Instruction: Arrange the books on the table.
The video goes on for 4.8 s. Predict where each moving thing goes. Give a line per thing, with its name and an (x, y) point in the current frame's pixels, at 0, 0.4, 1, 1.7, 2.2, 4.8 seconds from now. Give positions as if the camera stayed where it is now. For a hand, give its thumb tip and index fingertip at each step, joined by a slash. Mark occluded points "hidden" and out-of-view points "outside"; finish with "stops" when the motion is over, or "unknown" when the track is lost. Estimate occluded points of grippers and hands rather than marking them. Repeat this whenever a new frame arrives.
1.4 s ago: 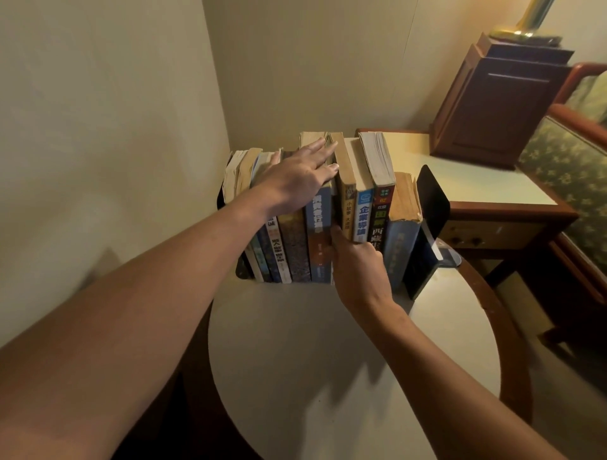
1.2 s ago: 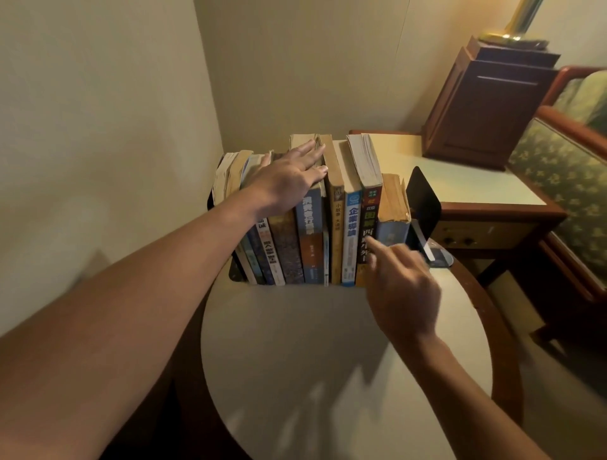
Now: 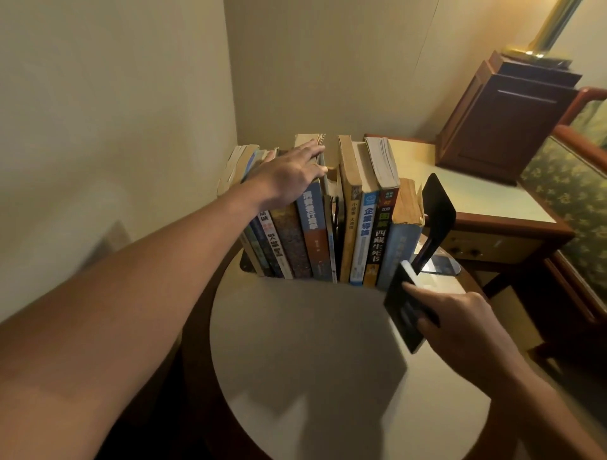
thin dark paperback book: (406, 305) (361, 228) (343, 222) (342, 217) (348, 226) (337, 239)
left hand: (322, 162)/(323, 145) (321, 163)/(323, 145) (323, 164)/(325, 146) (328, 165)/(331, 146) (350, 168)/(353, 148) (384, 163)/(381, 140)
right hand: (417, 310)/(402, 282) (374, 261)/(374, 227) (342, 244)/(350, 219) (344, 239)/(333, 206) (347, 250)/(343, 215) (384, 237)/(412, 245)

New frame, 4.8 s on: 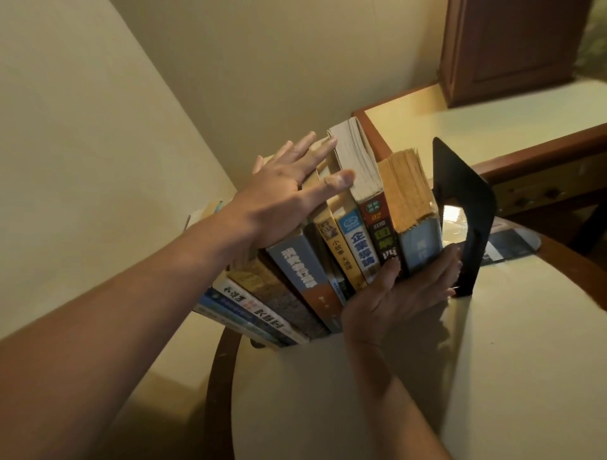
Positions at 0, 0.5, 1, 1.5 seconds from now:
left hand: (346, 171)/(338, 134) (280, 193)/(276, 169) (228, 240)/(208, 216) (255, 250)/(225, 218)
right hand: (399, 259)/(447, 248) (417, 224)/(432, 178) (390, 209)/(387, 182) (347, 227)/(346, 165)

